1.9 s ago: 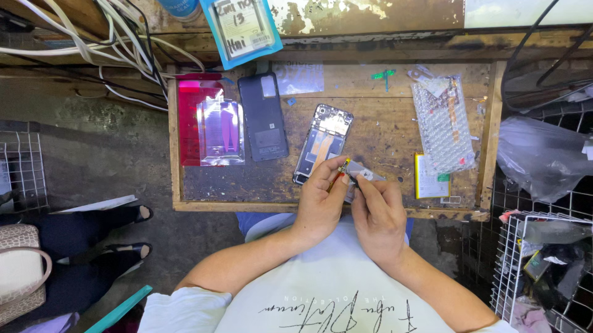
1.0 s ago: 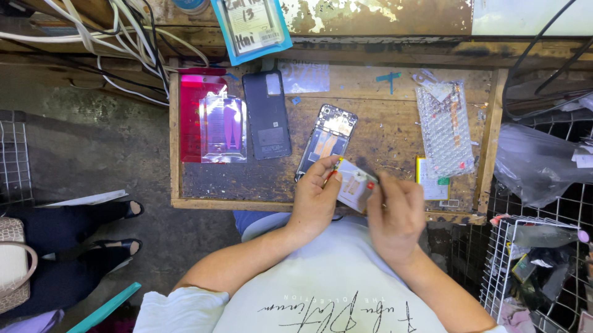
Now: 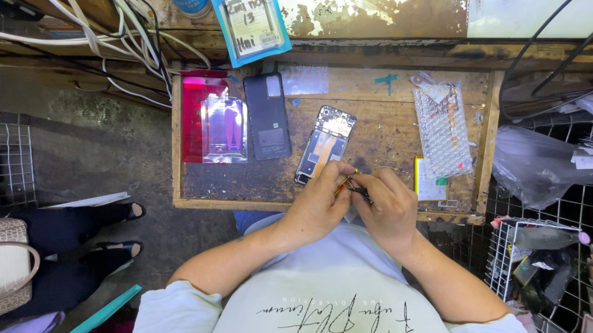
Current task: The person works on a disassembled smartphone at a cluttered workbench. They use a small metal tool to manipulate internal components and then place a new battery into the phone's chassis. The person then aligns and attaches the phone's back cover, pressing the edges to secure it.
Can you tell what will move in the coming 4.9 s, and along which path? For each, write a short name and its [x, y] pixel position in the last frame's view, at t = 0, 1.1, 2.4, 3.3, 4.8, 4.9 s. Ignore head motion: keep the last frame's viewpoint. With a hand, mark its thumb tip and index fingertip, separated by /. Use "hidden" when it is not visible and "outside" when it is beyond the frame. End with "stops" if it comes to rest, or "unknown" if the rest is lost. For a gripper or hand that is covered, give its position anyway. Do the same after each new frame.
grey phone battery with yellow edges: [348, 198] [338, 206] [337, 217] [330, 224] [339, 185] [341, 187]
black metal tweezers: [359, 190] [367, 177] [366, 194] [374, 208] [374, 183] hidden
left hand: [348, 190]/[349, 168] [353, 195]/[352, 190] [353, 208]/[351, 197] [340, 207]/[339, 205] [340, 174]/[350, 160] [340, 179]/[352, 160]
right hand: [357, 191]/[358, 178] [362, 196]/[373, 197] [364, 206]/[364, 200] [363, 220]/[365, 221] [360, 189]/[372, 173] [345, 178]/[361, 163]

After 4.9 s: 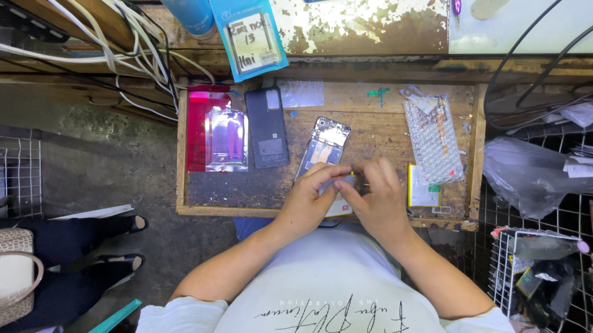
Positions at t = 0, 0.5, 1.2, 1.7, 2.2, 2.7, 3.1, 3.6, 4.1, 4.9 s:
grey phone battery with yellow edges: [338, 194] [337, 194] [335, 193] [338, 199] [332, 193] [336, 192] [340, 191] [341, 192] [358, 176] [358, 166]
left hand: [337, 187]/[349, 169] [331, 190]/[339, 173] [346, 182]/[342, 179] [341, 178]/[343, 178] [334, 170]/[337, 171] [343, 176]/[343, 172] [348, 176]/[344, 174] [351, 177]/[344, 176] [322, 152]/[318, 137] [311, 146]/[310, 144]
right hand: [341, 186]/[356, 172] [355, 177]/[355, 178] [352, 184]/[354, 185] [355, 181]/[354, 181] [353, 189]/[356, 186] [383, 212]/[379, 209] [357, 179]/[358, 176] [355, 183]/[357, 177] [372, 184]/[369, 178] [371, 176]/[369, 168]

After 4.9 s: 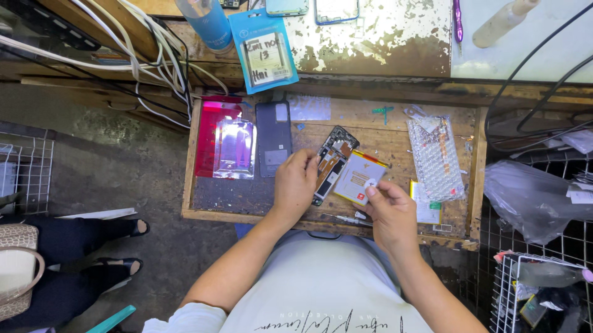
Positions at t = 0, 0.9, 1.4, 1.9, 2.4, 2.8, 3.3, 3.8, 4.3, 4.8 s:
grey phone battery with yellow edges: [359, 179] [328, 209] [346, 188] [349, 177] [336, 177] [337, 182] [340, 186] [340, 183] [342, 186] [338, 178]
opened smartphone chassis: [331, 166] [340, 161] [343, 163] [343, 161] [334, 163] [337, 171] [341, 176] [339, 174] [342, 175] [337, 167]
left hand: [315, 158]/[314, 156] [324, 166]/[327, 154] [325, 168]/[330, 157] [329, 170]/[332, 158] [331, 173]/[323, 154] [327, 174]/[324, 161] [328, 176]/[326, 165] [329, 178]/[325, 164] [334, 181]/[332, 168] [328, 172]/[327, 158]
right hand: [372, 189]/[371, 181] [343, 206]/[341, 201] [361, 190]/[360, 185] [362, 180]/[359, 176] [352, 190]/[348, 169] [360, 193]/[354, 176] [363, 195]/[362, 183] [362, 188]/[360, 184] [360, 192]/[364, 193] [358, 188]/[360, 188]

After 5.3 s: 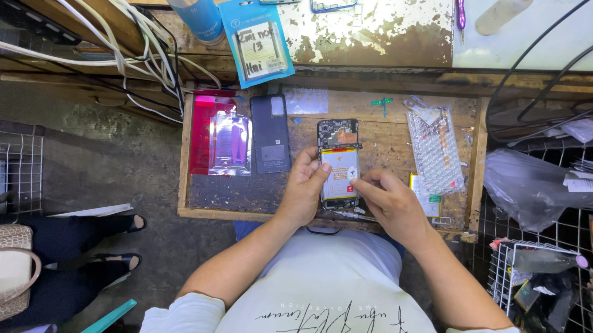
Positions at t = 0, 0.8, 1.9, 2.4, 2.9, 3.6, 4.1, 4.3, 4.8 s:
grey phone battery with yellow edges: [339, 174] [343, 176] [336, 188] [332, 186] [334, 180] [334, 181] [347, 207] [351, 212] [352, 216]
opened smartphone chassis: [338, 164] [345, 166] [345, 172] [343, 175] [345, 168] [348, 167] [376, 209] [379, 211] [379, 215]
left hand: [327, 165]/[329, 150] [332, 168]/[338, 153] [329, 169]/[337, 155] [341, 196]/[336, 153] [344, 190]/[337, 149] [344, 192]/[338, 148] [344, 212]/[373, 182] [353, 225]/[378, 187] [355, 229]/[379, 186]
right hand: [362, 196]/[353, 182] [366, 171]/[372, 161] [343, 194]/[347, 166] [380, 188]/[379, 179] [425, 204]/[425, 193] [426, 208]/[424, 188] [402, 204]/[420, 168] [390, 197]/[406, 173] [385, 197]/[396, 180]

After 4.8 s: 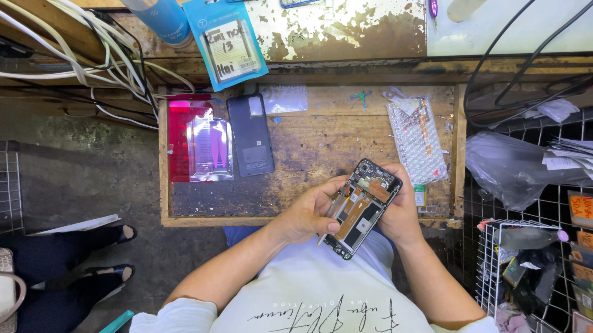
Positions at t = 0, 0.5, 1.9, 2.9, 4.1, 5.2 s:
grey phone battery with yellow edges: [334, 213] [333, 210] [320, 186] [318, 179] [333, 177] [331, 179]
opened smartphone chassis: [361, 209] [358, 208] [340, 177] [328, 170] [332, 166] [325, 159]
left hand: [336, 226]/[360, 180] [337, 226]/[359, 181] [324, 200]/[336, 155] [338, 193]/[320, 150] [319, 171]/[326, 153] [307, 162]/[316, 147]
right hand: [367, 190]/[377, 173] [361, 190]/[367, 175] [466, 165]/[477, 167] [344, 181]/[351, 167] [350, 173]/[347, 174] [340, 179]/[345, 177]

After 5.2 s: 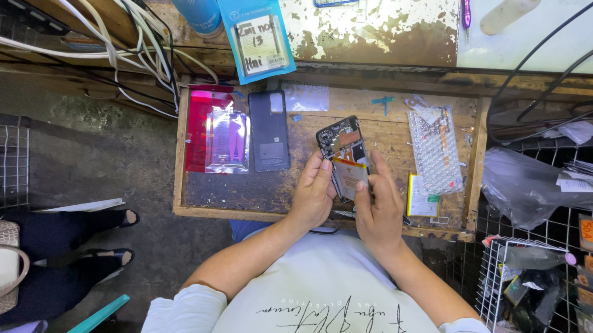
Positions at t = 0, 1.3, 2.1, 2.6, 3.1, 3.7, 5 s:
grey phone battery with yellow edges: [350, 180] [349, 172] [347, 175] [341, 174] [341, 174] [339, 176] [335, 178]
opened smartphone chassis: [347, 160] [346, 155] [341, 158] [338, 161] [337, 160] [336, 165] [333, 167]
left hand: [327, 162]/[337, 147] [325, 157]/[338, 142] [335, 167]/[336, 143] [328, 168]/[334, 145] [329, 169]/[332, 143] [344, 176]/[334, 146] [345, 176]/[334, 149]
right hand: [361, 180]/[366, 179] [362, 172]/[366, 153] [374, 189]/[364, 156] [366, 189]/[362, 172] [367, 187]/[370, 169] [365, 190]/[366, 186] [360, 182]/[360, 180]

